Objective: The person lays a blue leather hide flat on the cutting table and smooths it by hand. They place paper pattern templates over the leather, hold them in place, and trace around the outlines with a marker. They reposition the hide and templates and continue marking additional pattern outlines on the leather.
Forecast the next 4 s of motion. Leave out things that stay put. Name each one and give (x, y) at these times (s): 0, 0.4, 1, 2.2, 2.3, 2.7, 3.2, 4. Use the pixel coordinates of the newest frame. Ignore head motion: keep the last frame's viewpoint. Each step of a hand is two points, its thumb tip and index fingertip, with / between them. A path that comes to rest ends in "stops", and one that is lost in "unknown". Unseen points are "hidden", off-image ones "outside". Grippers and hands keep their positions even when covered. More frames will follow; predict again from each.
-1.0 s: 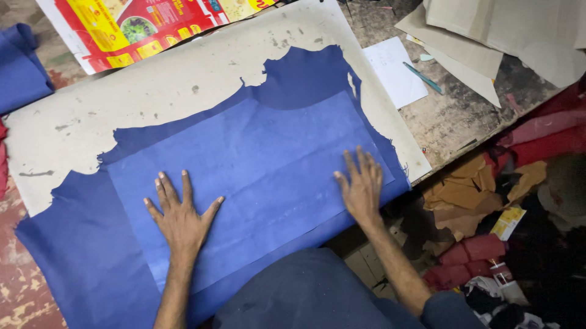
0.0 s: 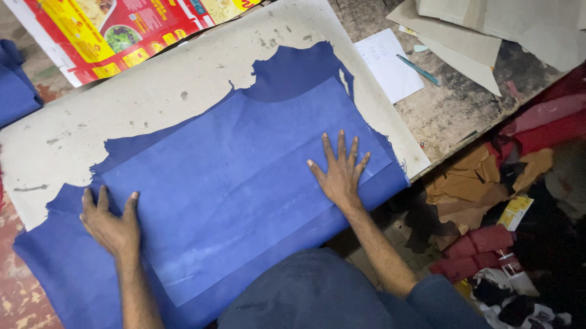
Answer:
light blue cut leather panel: (245, 187) (251, 184) (251, 169) (246, 179) (247, 179) (243, 176) stops
left hand: (138, 195)/(104, 190) (124, 185)/(97, 182) (137, 192)/(129, 189) (104, 175)/(96, 176) (102, 175)/(97, 178) (86, 171)/(84, 172) (158, 202)/(141, 182) (95, 317)/(83, 328)

